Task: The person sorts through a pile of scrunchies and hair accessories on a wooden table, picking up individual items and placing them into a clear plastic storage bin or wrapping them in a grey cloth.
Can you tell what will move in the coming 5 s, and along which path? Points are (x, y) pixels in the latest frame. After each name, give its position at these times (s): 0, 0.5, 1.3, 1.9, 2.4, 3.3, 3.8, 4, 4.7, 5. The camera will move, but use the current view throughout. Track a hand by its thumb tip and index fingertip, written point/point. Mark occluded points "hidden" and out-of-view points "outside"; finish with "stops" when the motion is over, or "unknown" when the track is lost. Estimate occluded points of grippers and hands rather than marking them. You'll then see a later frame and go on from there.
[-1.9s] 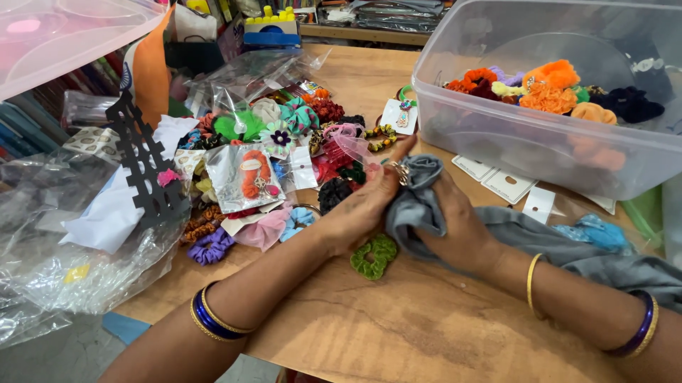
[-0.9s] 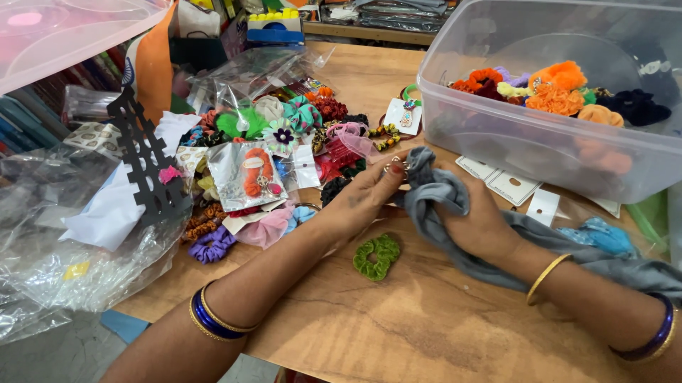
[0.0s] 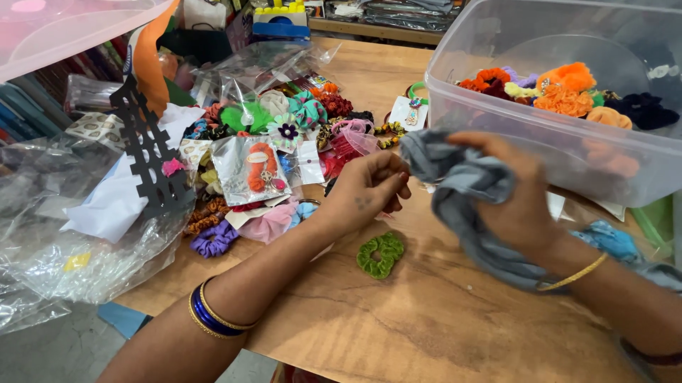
grey cloth: (480, 218) (584, 181) (513, 252) (507, 245) (492, 241) (481, 239) stops
grey scrunchie with metal charm: (424, 152) (478, 143) (600, 122) stops
olive green scrunchie: (380, 255) (380, 255) (374, 277) (382, 237) (405, 198) (408, 192) (409, 189) (412, 185) (400, 184) (384, 152)
left hand: (404, 177)/(408, 177) (416, 239)/(424, 225) (403, 187)/(415, 173) (376, 164)/(395, 143) (374, 152)/(385, 144) (415, 200)/(414, 174) (419, 213)/(421, 172) (414, 192)/(411, 168) (403, 191)/(400, 175) (367, 146)/(364, 137)
right hand: (460, 179)/(453, 139) (578, 100)/(631, 39) (415, 286)/(367, 263) (418, 253)/(397, 204) (422, 225)/(414, 188) (428, 196)/(422, 180) (437, 193)/(428, 184) (434, 192)/(424, 178) (427, 198)/(424, 181) (441, 195)/(439, 180)

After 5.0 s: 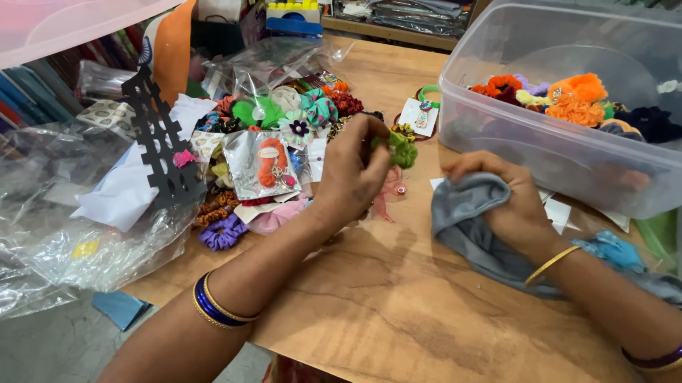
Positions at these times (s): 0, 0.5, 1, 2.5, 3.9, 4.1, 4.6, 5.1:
grey cloth: (490, 243) (548, 244) stops
olive green scrunchie: (399, 150) (422, 170) (500, 116) (574, 117) stops
silver packet with orange hair tie: (261, 165) (261, 165) (261, 165) (299, 184) (369, 218) stops
black slotted card with pink clip: (163, 139) (163, 139) (163, 139) (163, 139) (163, 139) (163, 139) (163, 139) (158, 120)
white paper sheet: (119, 191) (119, 191) (119, 191) (119, 191) (119, 191) (119, 191) (119, 191) (84, 200)
crumpled clear plastic bag: (85, 233) (85, 233) (85, 233) (85, 233) (85, 233) (85, 233) (85, 233) (17, 219)
bright green fluffy hair tie: (257, 112) (257, 112) (257, 112) (337, 126) (372, 129) stops
salmon pink scrunchie: hidden hidden hidden (240, 116) (342, 121) (337, 116) stops
left hand: (383, 143)/(381, 134) (407, 163)/(406, 157) (418, 171)/(412, 163) (380, 169)/(374, 146) (340, 136)/(342, 110) (299, 125)/(304, 102) (288, 176)/(297, 142) (191, 178)/(193, 121)
right hand: (455, 196)/(454, 181) (449, 196)/(455, 148) (520, 146)/(524, 132) (416, 234)/(411, 203) (416, 232)/(413, 201) stops

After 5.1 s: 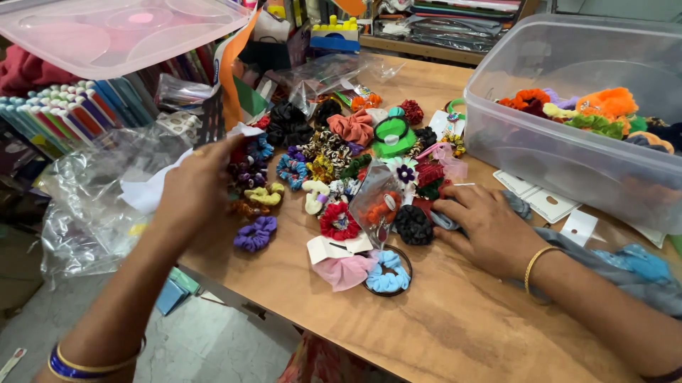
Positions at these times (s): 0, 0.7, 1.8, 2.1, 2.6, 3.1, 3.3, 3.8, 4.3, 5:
large black satin scrunchie: (288, 123) (288, 123) (288, 123) (303, 119) (317, 115) (335, 118) (348, 117) (377, 83) (498, 145) hidden
black slotted card with pink clip: (211, 126) (170, 110) (201, 123) stops
white paper sheet: (151, 188) (142, 158) (214, 152) stops
crumpled clear plastic bag: (107, 197) (113, 177) (177, 183) stops
left hand: (233, 177)/(238, 129) (212, 127)/(220, 113) (295, 162)/(304, 146) (319, 145)/(326, 134) (303, 131)/(298, 115) (321, 134)/(325, 121) (337, 127)/(341, 119) (346, 81)/(349, 71) (456, 140)/(468, 142) (432, 147)/(470, 169)
right hand: (439, 235)/(437, 205) (438, 235)/(437, 205) (438, 235)/(436, 205) (438, 237)/(436, 207) (438, 237)/(435, 208) (437, 238)/(434, 208) (438, 237)/(435, 208) (437, 237)/(434, 209) (465, 214)/(457, 181) (446, 236)/(435, 184)

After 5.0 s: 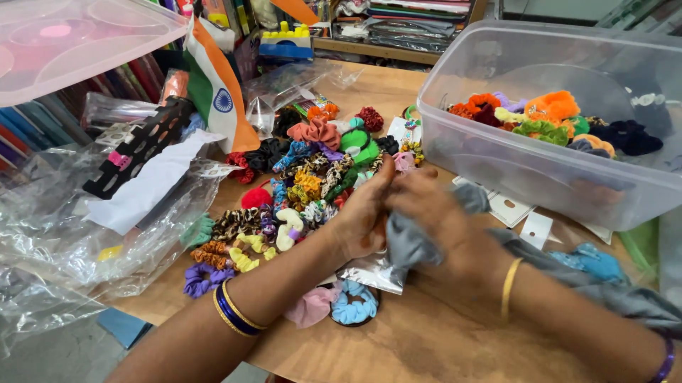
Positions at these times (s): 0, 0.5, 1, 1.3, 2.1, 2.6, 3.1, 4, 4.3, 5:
grey cloth: (511, 245) (505, 241) (505, 244) (505, 246) (508, 248) (505, 248) (489, 256) (502, 247) (478, 259) (486, 254)
large black satin scrunchie: hidden hidden (410, 218) (421, 189) (405, 196) (409, 200) (414, 203) (411, 179) (430, 154) (402, 192)
left hand: (387, 158)/(425, 177) (397, 172)/(426, 187) (397, 172)/(426, 181) (400, 180)/(426, 189) (399, 180)/(423, 187) (394, 176)/(428, 187) (395, 169)/(421, 154) (389, 168)/(426, 164) (402, 183)/(424, 177) (413, 197)/(414, 184)
right hand: (407, 248)/(391, 197) (426, 214)/(425, 155) (438, 218)/(418, 171) (427, 236)/(396, 216) (418, 233)/(404, 199) (413, 254)/(394, 217) (448, 179)/(454, 171) (395, 251)/(399, 207) (426, 195)/(428, 172) (449, 205)/(438, 178)

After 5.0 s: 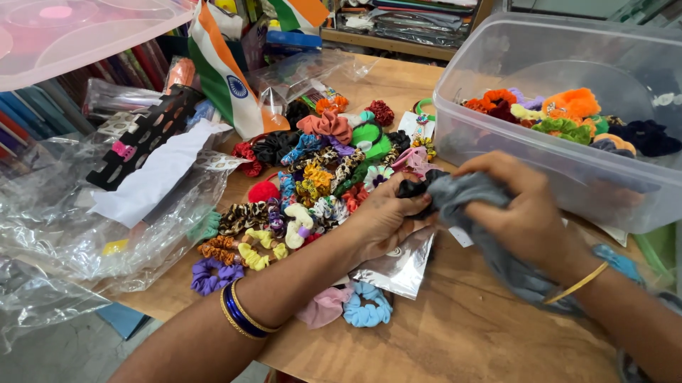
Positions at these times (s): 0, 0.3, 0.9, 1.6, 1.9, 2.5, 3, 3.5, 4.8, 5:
grey cloth: (506, 255) (503, 256) (541, 253) (502, 264) (507, 265) (505, 264) (520, 260) (522, 272) (510, 279) (512, 281)
large black satin scrunchie: (419, 189) (418, 189) (435, 186) (434, 215) (436, 211) (436, 207) (429, 183) (429, 176) (607, 104) (607, 104)
left hand: (429, 195)/(429, 182) (435, 203)/(441, 184) (435, 204)/(448, 192) (436, 210)/(449, 197) (436, 210)/(453, 189) (432, 210)/(451, 190) (417, 187)/(430, 176) (416, 177)/(439, 178) (391, 199)/(393, 188) (400, 198)/(394, 188)
right hand: (470, 204)/(459, 176) (459, 211)/(447, 175) (437, 231)/(425, 203) (456, 199)/(457, 163) (466, 192)/(464, 159) (467, 197)/(463, 160) (475, 184)/(488, 163) (466, 209)/(455, 183) (448, 222)/(460, 205) (447, 224)/(454, 207)

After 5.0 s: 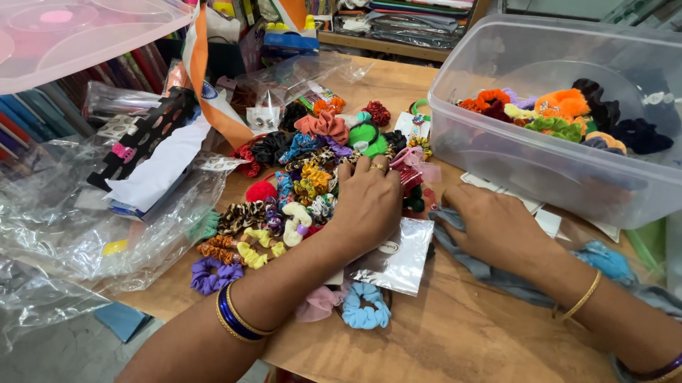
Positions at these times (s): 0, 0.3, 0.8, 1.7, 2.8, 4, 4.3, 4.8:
grey cloth: (506, 277) (500, 269) (491, 263) (484, 264) (486, 263) (503, 258) (497, 257) (497, 262)
dark red hair clip: (409, 176) (411, 190) (413, 188) hidden (435, 212) (453, 221) (433, 188) (441, 196)
left hand: (396, 197)/(390, 187) (394, 184)/(394, 180) (401, 197)/(406, 174) (435, 198)/(444, 190) (438, 210)/(438, 194) (442, 223)/(451, 212) (424, 191)/(435, 179) (431, 203)/(443, 177)
right hand: (442, 222)/(449, 206) (447, 207)/(458, 190) (441, 199)/(453, 179) (436, 214)/(432, 172) (447, 196)/(444, 173) (455, 189)/(449, 183) (453, 196)/(443, 174) (459, 187)/(452, 193)

